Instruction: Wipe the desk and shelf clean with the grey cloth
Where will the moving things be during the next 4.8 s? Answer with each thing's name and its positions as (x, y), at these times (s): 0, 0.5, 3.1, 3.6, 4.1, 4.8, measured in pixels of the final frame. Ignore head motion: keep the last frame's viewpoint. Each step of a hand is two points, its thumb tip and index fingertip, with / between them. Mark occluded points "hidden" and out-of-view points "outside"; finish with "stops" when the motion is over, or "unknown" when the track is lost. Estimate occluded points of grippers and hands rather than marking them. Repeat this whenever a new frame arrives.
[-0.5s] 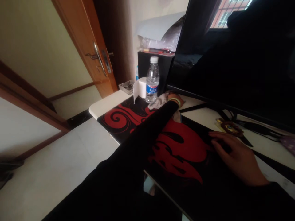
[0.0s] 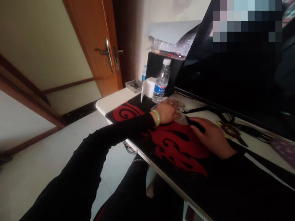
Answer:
grey cloth: (177, 110) (182, 117) (184, 118) (178, 113) (181, 116) (187, 124)
left hand: (177, 114)/(178, 105) (175, 113)/(176, 113) (174, 125)/(181, 117) (174, 126)/(184, 118) (172, 122)/(179, 114) (165, 109)/(165, 110)
right hand: (192, 124)/(187, 119) (170, 100)/(174, 107) (178, 99)/(180, 99) (174, 96)/(174, 92) unknown

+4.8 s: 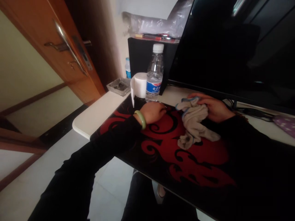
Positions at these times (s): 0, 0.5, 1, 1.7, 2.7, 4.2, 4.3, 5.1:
grey cloth: (195, 123) (191, 126) (181, 112) (182, 121) (177, 122) (184, 115) (186, 115) (175, 119)
small metal clipper: (166, 108) (161, 103) (161, 104) (160, 105) hidden (226, 106) (223, 104) hidden
left hand: (164, 110)/(164, 111) (163, 112)/(166, 109) (156, 104)/(156, 109) (154, 106)/(158, 107) (159, 111)/(159, 113) (173, 113)/(176, 107) (172, 114)/(176, 108) (166, 110)/(171, 105)
right hand: (195, 103)/(188, 97) (175, 108)/(175, 100) (167, 91)/(167, 88) (169, 109)/(163, 99) (161, 101)/(155, 96) (226, 107)/(218, 106) (226, 105)/(219, 105) (168, 107)/(163, 99)

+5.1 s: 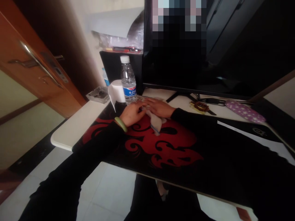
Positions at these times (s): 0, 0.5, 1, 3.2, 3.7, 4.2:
grey cloth: (155, 118) (153, 106) (155, 107) (149, 111) stops
clear water bottle with blue label: (129, 80) (129, 80) (128, 81) (273, 93) (258, 101) (239, 109)
white toilet paper roll: (117, 91) (117, 91) (117, 91) (119, 88) (119, 89) (114, 85)
left hand: (144, 110)/(148, 105) (115, 82)/(111, 73) (130, 94)/(122, 81) (125, 97)/(112, 84) (127, 97)/(108, 85) (123, 93)/(107, 84)
right hand: (147, 108)/(142, 102) (146, 97)/(148, 91) (147, 100)/(146, 94) (238, 105)/(253, 103) unknown

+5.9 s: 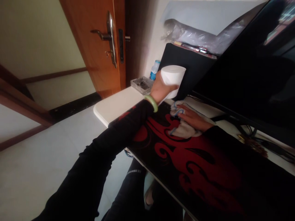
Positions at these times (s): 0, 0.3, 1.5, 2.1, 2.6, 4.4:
grey cloth: (183, 125) (176, 121) (187, 134) stops
white toilet paper roll: (172, 80) (175, 84) (187, 99) (206, 112) (215, 119) hidden
right hand: (177, 113)/(173, 107) (160, 103)/(158, 101) (180, 108)/(190, 91) (191, 119)/(213, 103) (199, 119)/(212, 107) (249, 156)/(242, 127)

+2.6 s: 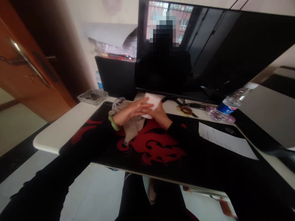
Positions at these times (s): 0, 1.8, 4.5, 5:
grey cloth: (129, 124) (129, 124) (186, 161) (163, 149)
white paper slip with writing: (226, 140) (226, 140) (225, 118) (144, 104)
left hand: (142, 102)/(151, 100) (114, 92)/(117, 91) (199, 111)/(206, 107) (126, 109)/(124, 103)
right hand: (142, 109)/(151, 97) (169, 120)/(161, 104) (181, 140)/(173, 129) unknown

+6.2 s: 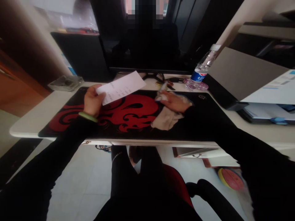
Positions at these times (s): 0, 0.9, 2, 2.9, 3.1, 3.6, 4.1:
grey cloth: (168, 114) (223, 138) (211, 131) (188, 115) (183, 112) (127, 115) (155, 126)
white paper slip with writing: (121, 88) (126, 94) (128, 90) (129, 89) (126, 83) (128, 85) (143, 96)
left hand: (105, 95)/(101, 87) (111, 99)/(110, 90) (110, 96)/(108, 86) (111, 96)/(107, 87) (109, 93)/(103, 85) (109, 94)/(106, 86) (125, 92)/(129, 88)
right hand: (160, 101)/(158, 94) (229, 131)/(224, 120) (183, 112)/(187, 100) unknown

